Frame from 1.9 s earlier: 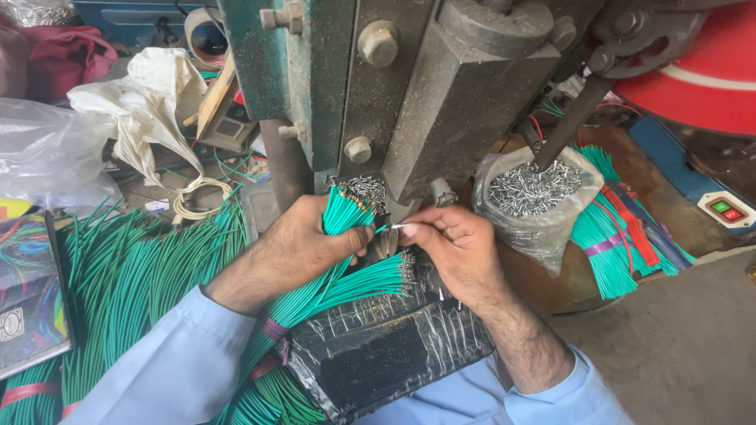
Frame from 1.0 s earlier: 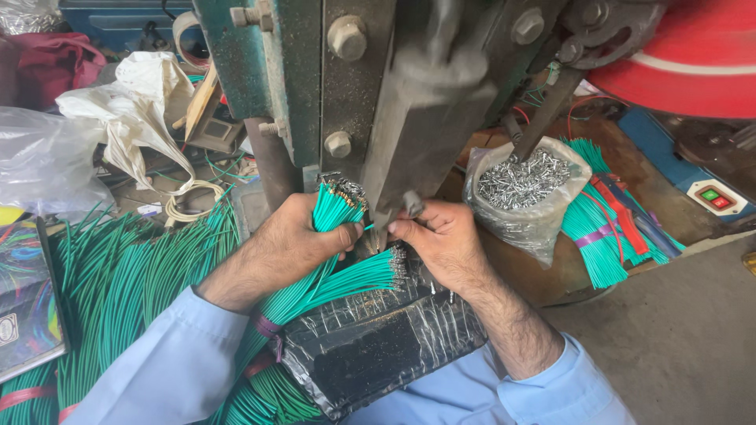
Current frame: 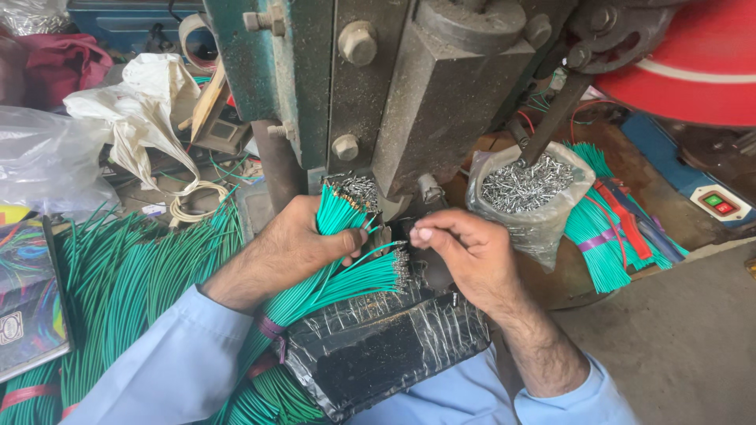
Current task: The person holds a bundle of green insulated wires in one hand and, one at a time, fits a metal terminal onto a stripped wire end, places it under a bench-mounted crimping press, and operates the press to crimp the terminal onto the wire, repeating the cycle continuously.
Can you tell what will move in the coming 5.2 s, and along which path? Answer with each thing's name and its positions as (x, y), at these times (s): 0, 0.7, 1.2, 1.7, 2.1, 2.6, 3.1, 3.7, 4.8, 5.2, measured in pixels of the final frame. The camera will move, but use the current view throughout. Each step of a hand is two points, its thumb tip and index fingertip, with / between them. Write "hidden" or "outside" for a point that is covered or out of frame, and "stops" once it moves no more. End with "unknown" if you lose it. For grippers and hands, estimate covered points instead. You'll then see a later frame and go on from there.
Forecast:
bundle of green wires with purple band: (318, 273) (322, 268) (331, 270) (338, 270) (326, 269) (329, 268) (331, 265) (333, 267) (327, 271) (326, 270)
small metal terminal: (413, 234) (389, 223) hidden hidden hidden hidden hidden hidden hidden hidden
small metal terminal: hidden hidden hidden hidden (414, 226) (397, 221) stops
left hand: (361, 240)/(361, 248) (364, 234)/(364, 239) (377, 241)/(378, 242) (387, 238)/(384, 241) (374, 237)/(374, 239) (369, 232)/(370, 236) (368, 232)/(370, 237) (371, 234)/(372, 236) (364, 237)/(367, 234) (365, 236)/(367, 235)
right hand: (424, 232)/(417, 226) (400, 225)/(395, 221) (450, 269)/(439, 260) (456, 266)/(449, 259) (427, 228)/(424, 221) (409, 222)/(405, 219) stops

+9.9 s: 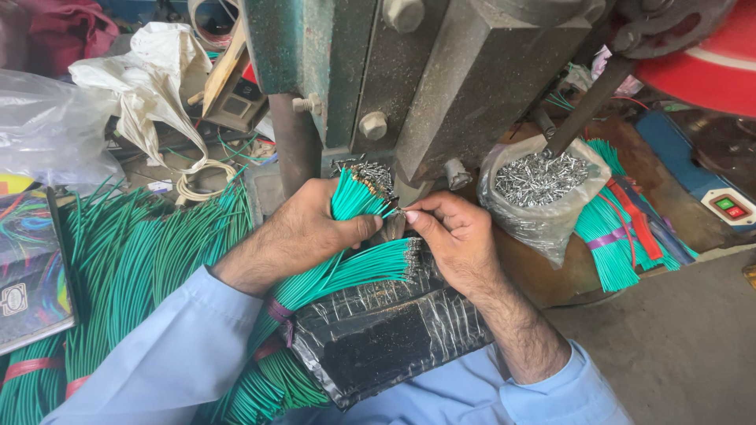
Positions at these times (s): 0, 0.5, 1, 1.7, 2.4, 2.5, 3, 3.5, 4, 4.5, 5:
bundle of green wires with purple band: (328, 259) (329, 259) (335, 256) (332, 256) (333, 263) (334, 268) (340, 253) (336, 251) (331, 251) (332, 247) (336, 240)
pinch of small metal terminals: hidden hidden hidden hidden (551, 165) (525, 204) (470, 267) (462, 270) stops
small metal terminal: hidden hidden hidden hidden hidden hidden hidden hidden (436, 217) (401, 205) (402, 203)
left hand: (375, 224)/(379, 222) (371, 225)/(374, 225) (376, 222)/(375, 225) (385, 232)/(378, 226) (387, 236)/(376, 238) (389, 245)/(378, 243) (398, 220)/(385, 230) (392, 222)/(395, 224) (385, 219)/(383, 225) (379, 212)/(378, 215) (389, 199)/(386, 207)
right hand: (413, 217)/(410, 211) (412, 218)/(409, 212) (413, 214)/(409, 210) (544, 173)/(553, 160) (557, 166)/(551, 156) (530, 195)/(522, 187) (481, 269)/(467, 250) (470, 264)/(468, 248) (448, 221)/(440, 209) (414, 207)/(410, 204) (415, 206)/(410, 203)

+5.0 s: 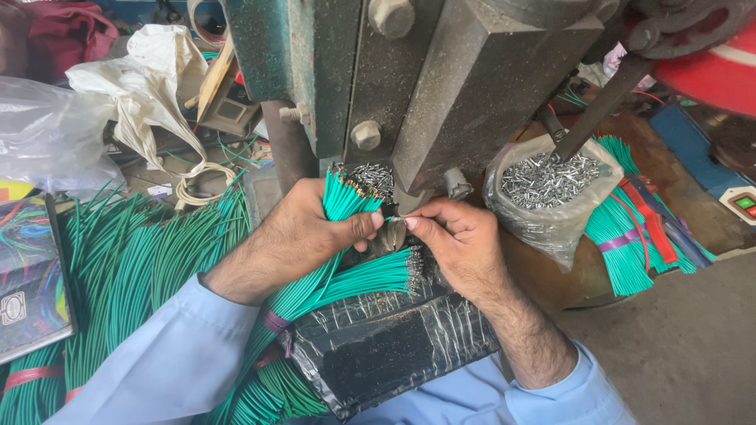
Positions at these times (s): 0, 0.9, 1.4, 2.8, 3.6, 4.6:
small metal terminal: hidden hidden hidden (443, 232) (401, 217) (403, 220)
right hand: (412, 223)/(408, 219) (412, 224)/(408, 220) (411, 225)/(406, 220) (455, 234)/(448, 227) (412, 221)/(408, 217) (417, 230)/(412, 221)

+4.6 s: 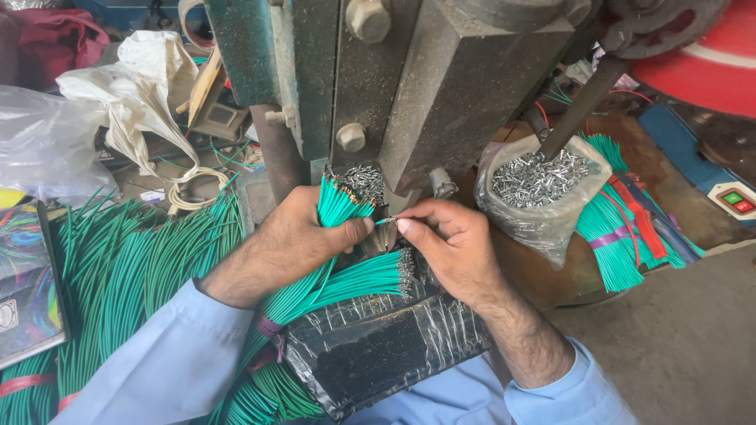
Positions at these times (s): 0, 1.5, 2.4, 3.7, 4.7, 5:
small metal terminal: hidden hidden (428, 255) (389, 222) hidden hidden
right hand: (405, 229)/(400, 220) (458, 271)/(461, 265) (437, 261)/(432, 247) (406, 234)/(400, 223) (413, 227)/(408, 217) (404, 221)/(401, 217)

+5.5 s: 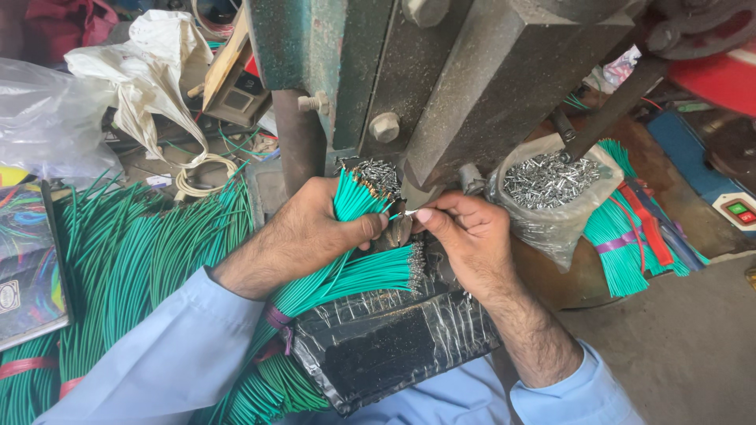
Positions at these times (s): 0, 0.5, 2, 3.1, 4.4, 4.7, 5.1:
right hand: (421, 217)/(417, 213) (418, 219)/(414, 214) (471, 244)/(466, 234) (465, 258)/(464, 249) (421, 216)/(415, 211) stops

